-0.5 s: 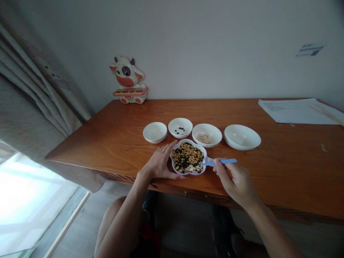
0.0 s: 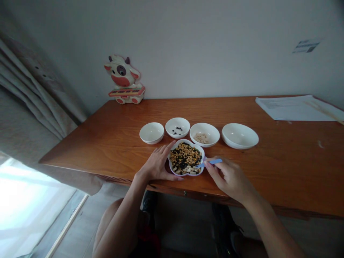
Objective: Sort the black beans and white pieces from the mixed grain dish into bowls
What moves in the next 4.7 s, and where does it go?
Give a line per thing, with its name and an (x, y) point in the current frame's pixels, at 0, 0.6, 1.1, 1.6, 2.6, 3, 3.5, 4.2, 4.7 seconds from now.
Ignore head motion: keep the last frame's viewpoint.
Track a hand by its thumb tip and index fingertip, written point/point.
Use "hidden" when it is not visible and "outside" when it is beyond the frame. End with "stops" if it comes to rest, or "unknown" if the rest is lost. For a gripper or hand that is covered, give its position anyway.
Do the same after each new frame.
blue plastic tweezers: (210, 163) (215, 159) (209, 160) (211, 159) (228, 145) (224, 145) (212, 152) (209, 155) (196, 164)
right hand: (206, 165)/(205, 168) (208, 162)/(215, 172) (205, 162)/(213, 173) (206, 159)/(212, 170) (224, 145)/(219, 156) (221, 145)/(216, 154) (208, 152)/(209, 160) (206, 156)/(203, 156) (195, 166)/(190, 165)

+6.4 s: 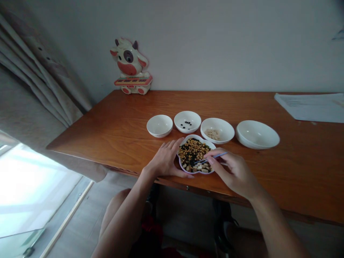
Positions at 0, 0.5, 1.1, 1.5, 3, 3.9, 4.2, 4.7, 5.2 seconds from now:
blue plastic tweezers: (211, 158) (202, 155) (197, 156) (196, 155) (245, 132) (220, 141) (203, 151) (205, 153) (219, 144)
right hand: (209, 160)/(205, 159) (201, 154)/(197, 155) (194, 157)/(192, 158) (192, 156)/(192, 159) (241, 129)/(236, 128) (218, 143)/(213, 140) (201, 152)/(203, 157) (200, 155)/(200, 157) (212, 146)/(216, 151)

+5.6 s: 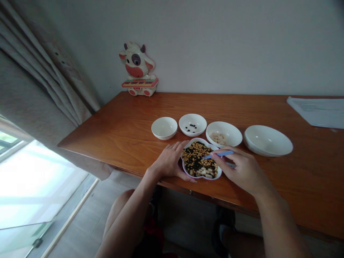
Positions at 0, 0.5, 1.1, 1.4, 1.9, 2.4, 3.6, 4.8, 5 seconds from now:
blue plastic tweezers: (218, 155) (216, 156) (214, 156) (212, 157) (218, 157) (217, 157) (217, 138) (217, 157) (213, 164)
right hand: (214, 157)/(213, 158) (212, 158)/(210, 157) (209, 159)/(208, 158) (208, 160)/(206, 158) (214, 159)/(210, 157) (213, 159)/(210, 158) (213, 139)/(213, 138) (211, 160)/(209, 161) (209, 167)/(207, 169)

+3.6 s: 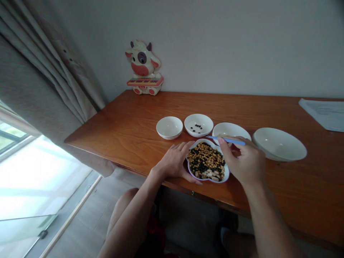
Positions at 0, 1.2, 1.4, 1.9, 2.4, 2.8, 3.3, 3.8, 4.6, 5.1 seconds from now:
blue plastic tweezers: (226, 140) (225, 159) (221, 167) (217, 168) (214, 169) stops
right hand: (222, 141)/(221, 139) (219, 162)/(216, 163) (217, 170)/(214, 171) (213, 172)/(210, 172) (210, 172)/(206, 170) (209, 173)/(203, 169) (211, 173)/(205, 170) stops

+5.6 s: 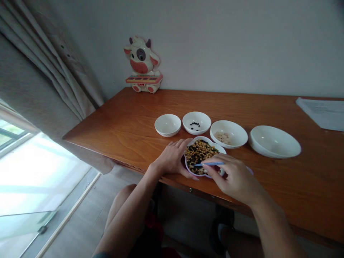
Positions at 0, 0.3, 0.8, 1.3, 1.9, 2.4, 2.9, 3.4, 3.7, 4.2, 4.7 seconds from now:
blue plastic tweezers: (210, 164) (210, 165) (207, 164) (223, 157) (258, 145) (257, 144) (248, 145) (246, 146) (250, 146) (243, 151) (245, 149)
right hand: (207, 166)/(202, 166) (207, 168)/(201, 166) (205, 167)/(200, 166) (219, 159)/(215, 158) (248, 145)/(247, 145) (248, 143)/(247, 143) (241, 145)/(238, 146) (239, 146)/(236, 147) (242, 146)/(240, 144) (234, 152)/(232, 145) (236, 150)/(232, 143)

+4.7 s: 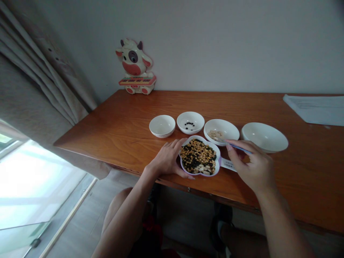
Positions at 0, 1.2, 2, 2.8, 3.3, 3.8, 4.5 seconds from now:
blue plastic tweezers: (236, 146) (246, 141) (220, 159) (226, 159) (222, 161) (227, 154) (214, 127)
right hand: (228, 148)/(224, 141) (237, 142)/(236, 137) (214, 160)/(211, 158) (218, 163)/(215, 162) (216, 164)/(211, 162) (218, 156)/(217, 158) (208, 126)/(206, 127)

